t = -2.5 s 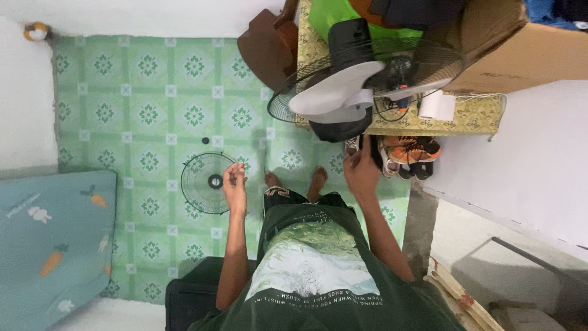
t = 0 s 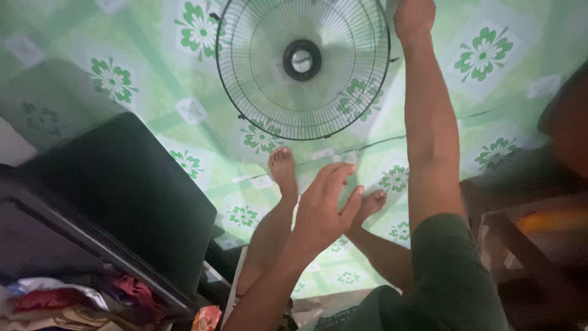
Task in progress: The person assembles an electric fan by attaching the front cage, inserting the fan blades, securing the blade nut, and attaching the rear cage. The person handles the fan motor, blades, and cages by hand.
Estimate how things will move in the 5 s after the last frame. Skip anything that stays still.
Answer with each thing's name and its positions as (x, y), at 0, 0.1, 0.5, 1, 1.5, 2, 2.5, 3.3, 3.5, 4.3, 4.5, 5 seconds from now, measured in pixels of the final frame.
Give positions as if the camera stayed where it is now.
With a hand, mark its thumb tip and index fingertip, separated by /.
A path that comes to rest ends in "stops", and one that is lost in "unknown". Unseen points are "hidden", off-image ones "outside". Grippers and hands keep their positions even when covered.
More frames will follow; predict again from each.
black round blade nut: hidden outside (499, 211) hidden hidden hidden hidden hidden hidden hidden hidden hidden
left hand: (361, 191)/(353, 167) (358, 193)/(350, 171) (328, 231)/(320, 216) outside unknown

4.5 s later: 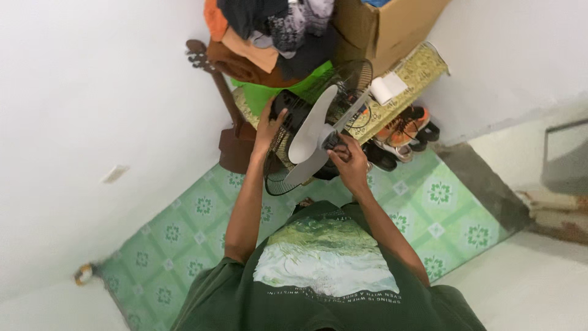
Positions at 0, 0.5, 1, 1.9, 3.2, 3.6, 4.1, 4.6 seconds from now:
left hand: (285, 112)/(274, 97) (291, 111)/(278, 93) (292, 111)/(276, 93) (291, 112)/(276, 94) (262, 142)/(256, 128) (294, 177)/(294, 172) (319, 170)/(312, 161) (330, 160)/(324, 155)
right hand: (330, 152)/(339, 135) (332, 146)/(343, 131) (331, 148)/(339, 132) (331, 145)/(342, 134) (345, 144)/(344, 139) (343, 144)/(344, 138) (342, 144)/(338, 143) (344, 151)/(339, 146)

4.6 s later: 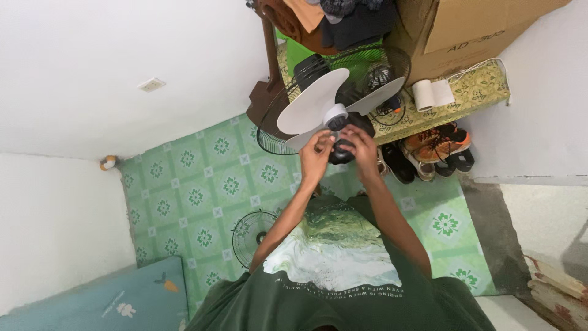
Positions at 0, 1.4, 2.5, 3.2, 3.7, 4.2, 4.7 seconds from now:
left hand: (333, 140)/(329, 132) (330, 144)/(325, 132) (322, 147)/(317, 134) (267, 140)/(255, 130) (291, 148)/(293, 153) (290, 147)/(289, 144) (292, 149)/(290, 144)
right hand: (351, 133)/(348, 126) (351, 132)/(349, 122) (353, 130)/(350, 124) (337, 127)/(343, 125) (334, 128)/(340, 126) (330, 129)/(342, 128) (330, 133)/(343, 125)

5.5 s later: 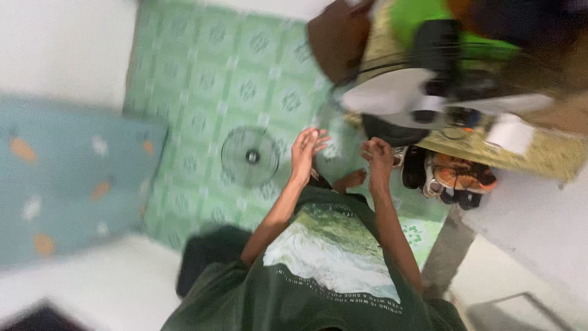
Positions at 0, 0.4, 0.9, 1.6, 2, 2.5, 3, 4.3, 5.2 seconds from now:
black wire front fan cage: (251, 156) (251, 156) (251, 156) (251, 156) (246, 153) (213, 164) (232, 161) (354, 120) (401, 152)
left hand: (313, 134)/(315, 129) (230, 162)/(235, 157) (211, 184)/(214, 181) (239, 196)/(240, 194) (236, 191)/(236, 189) (248, 216)/(248, 215) (189, 206)/(195, 199) (292, 159)/(286, 151) (307, 125)/(305, 112)
right hand: (373, 141)/(372, 139) (312, 142)/(311, 141) (266, 167)/(268, 166) (258, 178)/(250, 173) (255, 175)/(253, 174) (201, 153)/(205, 153) (248, 138)/(246, 136) (487, 189)/(469, 167) (479, 145)/(473, 133)

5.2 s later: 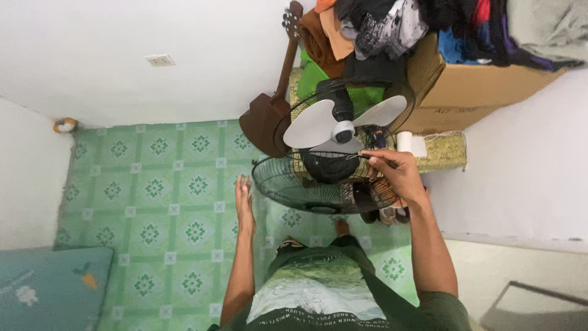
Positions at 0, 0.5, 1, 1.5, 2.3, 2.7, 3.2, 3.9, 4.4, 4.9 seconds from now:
black wire front fan cage: (326, 186) (327, 161) (340, 145) (360, 142) (333, 147) (331, 137) (326, 136) (323, 139) (322, 140) (324, 145)
left hand: (243, 187)/(238, 177) (247, 209)/(255, 194) (262, 169)/(258, 157) (338, 107)/(347, 96) (296, 196)/(305, 192) (326, 178)/(331, 169) (323, 178)/(324, 171) (317, 179)/(307, 176) (318, 181)/(309, 177) (316, 180)/(304, 181)
right hand: (370, 160)/(363, 154) (415, 140)/(410, 133) (393, 183)/(392, 177) (361, 193)/(360, 183) (399, 103)/(394, 95) (346, 91)/(344, 83) (342, 87)/(337, 80) (341, 93)/(337, 85) (339, 102)/(336, 89) (344, 99)/(338, 90)

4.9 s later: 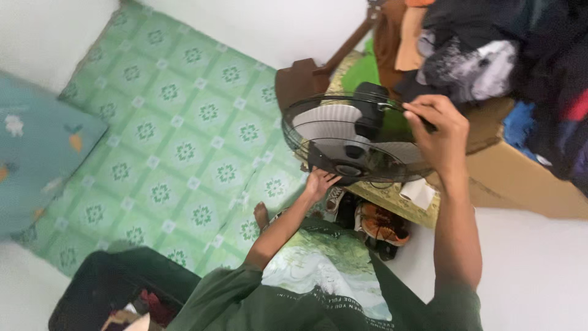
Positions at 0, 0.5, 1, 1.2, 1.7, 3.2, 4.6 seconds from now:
black fan body with rear cage: (367, 117) (367, 117) (367, 117) (367, 117) (353, 116) (332, 107) (335, 108)
left hand: (328, 169)/(316, 163) (317, 162)/(321, 162) (317, 163)/(308, 143) (323, 162)/(307, 138) (320, 162)/(309, 140) stops
right hand: (408, 112)/(409, 101) (405, 119)/(407, 112) (411, 118)/(417, 109) (418, 118)/(424, 109) (476, 171)/(475, 160) (433, 169)/(441, 163) (436, 174)/(445, 157)

